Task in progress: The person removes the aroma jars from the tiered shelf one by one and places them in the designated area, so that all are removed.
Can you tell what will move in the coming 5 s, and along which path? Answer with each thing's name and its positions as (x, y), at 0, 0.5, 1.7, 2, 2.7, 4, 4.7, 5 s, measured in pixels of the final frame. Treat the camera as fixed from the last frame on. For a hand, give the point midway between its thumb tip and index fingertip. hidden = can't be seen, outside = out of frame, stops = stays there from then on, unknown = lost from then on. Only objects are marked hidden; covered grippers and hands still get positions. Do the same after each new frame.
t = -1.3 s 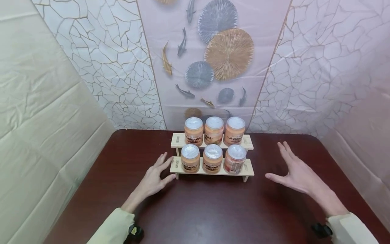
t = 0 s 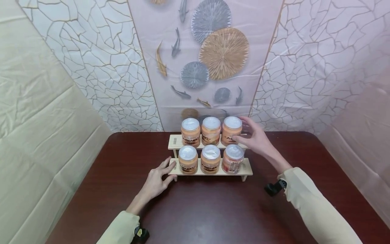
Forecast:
orange aroma jar with silver lid: (232, 131) (232, 132) (245, 128) (252, 129) (269, 131) (268, 146) (266, 151) (266, 153)
right hand: (238, 127) (236, 127) (249, 122) (256, 122) (273, 126) (273, 142) (271, 147) (271, 148)

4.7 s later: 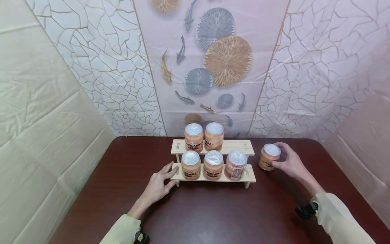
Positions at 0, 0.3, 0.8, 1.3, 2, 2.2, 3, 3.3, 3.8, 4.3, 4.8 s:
orange aroma jar with silver lid: (214, 137) (214, 137) (214, 137) (214, 137) (214, 137) (214, 137) (214, 138) (215, 137) (219, 137) (233, 131) (252, 128)
right hand: (274, 153) (274, 154) (274, 154) (261, 137) (226, 130) (223, 132) (220, 133) (219, 133) (224, 132) (238, 126) (257, 123)

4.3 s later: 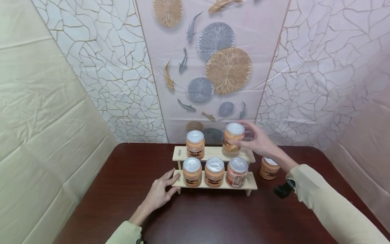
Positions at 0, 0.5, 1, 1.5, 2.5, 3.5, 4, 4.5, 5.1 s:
orange aroma jar with silver lid: (233, 138) (252, 135) (266, 135) (279, 138) (295, 145) (295, 157) (293, 161) (290, 165) (288, 168)
right hand: (239, 133) (257, 130) (272, 129) (285, 133) (302, 141) (301, 153) (299, 157) (296, 160) (295, 163)

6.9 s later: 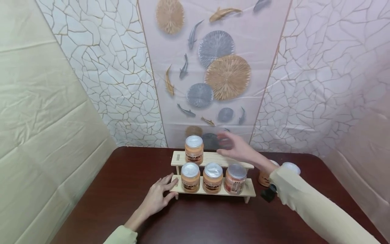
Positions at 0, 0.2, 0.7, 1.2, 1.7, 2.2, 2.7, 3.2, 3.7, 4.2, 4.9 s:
orange aroma jar with silver lid: (194, 150) (194, 150) (194, 149) (194, 149) (194, 149) (195, 148) (202, 143) (216, 140) (233, 134) (258, 132) (287, 137)
right hand: (221, 142) (212, 142) (202, 145) (199, 145) (198, 146) (199, 144) (207, 138) (220, 136) (238, 130) (263, 128) (293, 133)

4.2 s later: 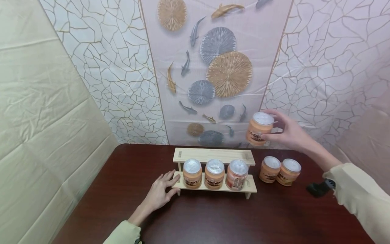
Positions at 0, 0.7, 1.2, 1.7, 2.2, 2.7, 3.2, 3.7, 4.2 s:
orange aroma jar with silver lid: (260, 129) (288, 134) (304, 141) (315, 147) (318, 156) (315, 163) (312, 169) (308, 172) (307, 174)
right hand: (264, 125) (294, 130) (310, 136) (320, 144) (322, 152) (320, 161) (318, 166) (314, 169) (312, 171)

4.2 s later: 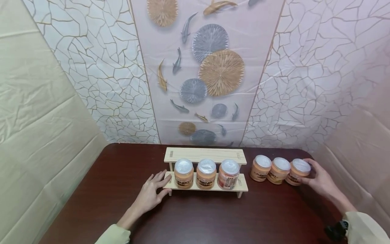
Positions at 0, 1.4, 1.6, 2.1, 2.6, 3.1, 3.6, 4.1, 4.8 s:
aroma jar with reddish label: (229, 175) (229, 175) (229, 175) (228, 174) (229, 175) (229, 174) (230, 174) (241, 174) (258, 174)
right hand: (302, 169) (252, 167) (245, 169) (236, 172) (234, 173) (233, 172) (236, 172) (246, 171) (264, 171)

